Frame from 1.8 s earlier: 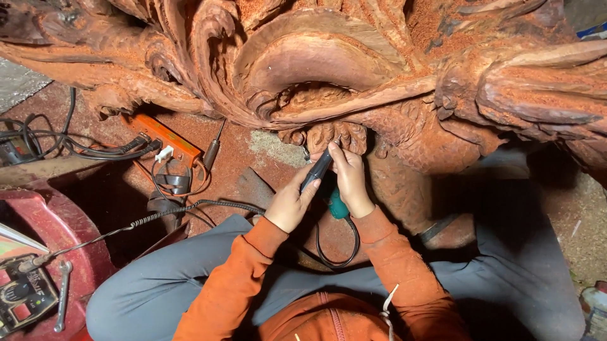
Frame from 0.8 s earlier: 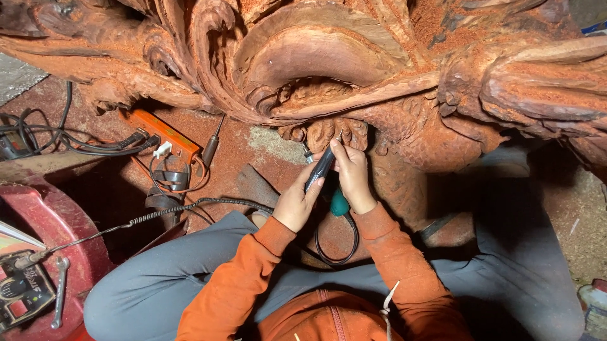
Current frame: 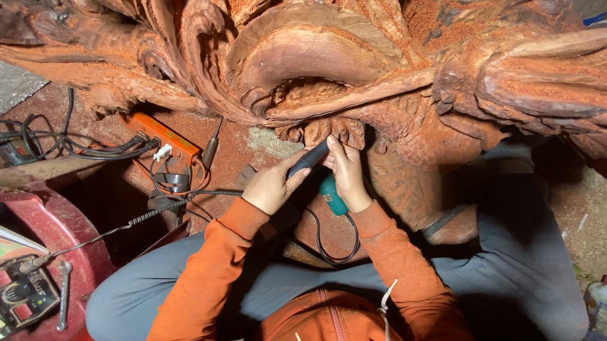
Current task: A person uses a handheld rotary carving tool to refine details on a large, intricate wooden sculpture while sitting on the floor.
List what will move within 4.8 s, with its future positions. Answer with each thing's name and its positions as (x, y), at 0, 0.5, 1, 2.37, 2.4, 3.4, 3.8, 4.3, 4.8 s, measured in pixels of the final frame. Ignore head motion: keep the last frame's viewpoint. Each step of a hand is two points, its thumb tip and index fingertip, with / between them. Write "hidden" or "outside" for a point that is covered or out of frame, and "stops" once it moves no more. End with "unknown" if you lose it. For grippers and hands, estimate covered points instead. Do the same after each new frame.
black pen-style rotary carving tool: (309, 158) (310, 162) (312, 160) (311, 154) (312, 154) (302, 142) (305, 145) (305, 147) (316, 173)
left hand: (307, 172)/(308, 153) (310, 176)/(309, 155) (310, 174)/(309, 155) (310, 169)/(308, 150) (310, 168)/(308, 149) (305, 153)/(305, 133) (326, 154)/(295, 152) (315, 159)/(280, 161) (314, 191)/(312, 158)
right hand: (331, 131)/(329, 153) (325, 129)/(327, 155) (330, 130)/(331, 153) (332, 125)/(335, 148) (332, 125)/(335, 147) (327, 129)/(315, 133) (330, 136)/(319, 138) (329, 137)/(320, 136) (319, 135)/(307, 155)

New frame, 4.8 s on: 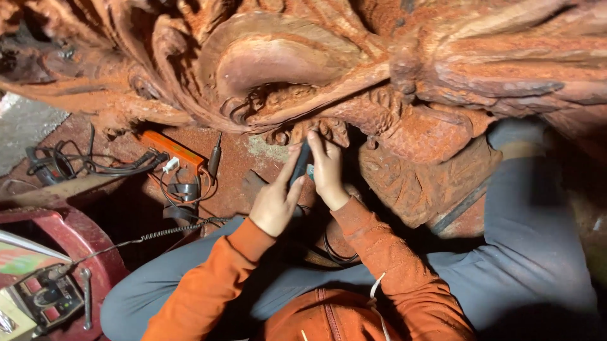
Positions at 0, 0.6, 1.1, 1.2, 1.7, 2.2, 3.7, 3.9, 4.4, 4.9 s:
right hand: (298, 125)/(290, 146) (307, 125)/(300, 143) (310, 126)/(302, 143) (308, 127)/(301, 145) (301, 129)/(296, 149) (299, 130)/(294, 152) (300, 140)/(300, 160) (316, 137)/(317, 158) (320, 133)/(319, 154) (315, 125)/(316, 148)

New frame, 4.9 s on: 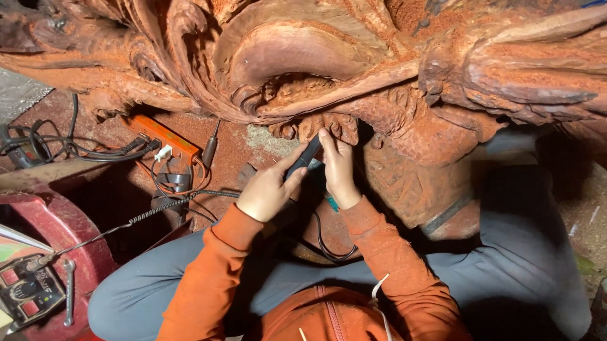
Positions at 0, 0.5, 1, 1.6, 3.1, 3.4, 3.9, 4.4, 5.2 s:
black pen-style rotary carving tool: (304, 158) (310, 163) (365, 188) (362, 180) (363, 179) (364, 179) (360, 182) (358, 182) (325, 181)
left hand: (304, 173)/(306, 146) (314, 178)/(310, 150) (374, 199)/(368, 195) (376, 190)/(374, 179) (376, 187)/(376, 181) (380, 187)/(377, 180) (377, 180)/(369, 206) (375, 186)/(366, 211) (328, 191)/(325, 176)
right hand: (320, 128)/(319, 151) (320, 134)/(315, 150) (348, 158)/(365, 177) (343, 153)/(358, 171) (345, 151)/(361, 166) (346, 153)/(364, 168) (344, 155)/(363, 172) (346, 155)/(365, 173) (337, 160)/(338, 170)

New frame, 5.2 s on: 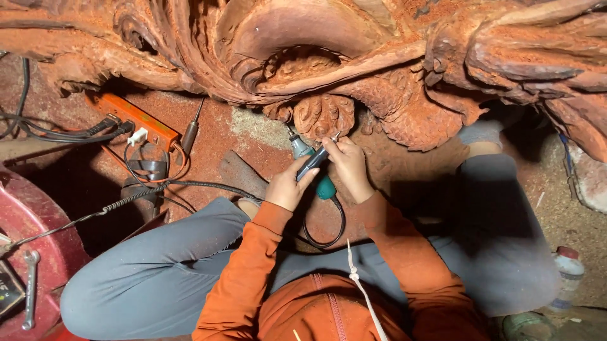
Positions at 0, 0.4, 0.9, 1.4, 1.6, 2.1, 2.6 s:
black pen-style rotary carving tool: (312, 163) (310, 160) (311, 159) (312, 161) (312, 162) (313, 161) (324, 166)

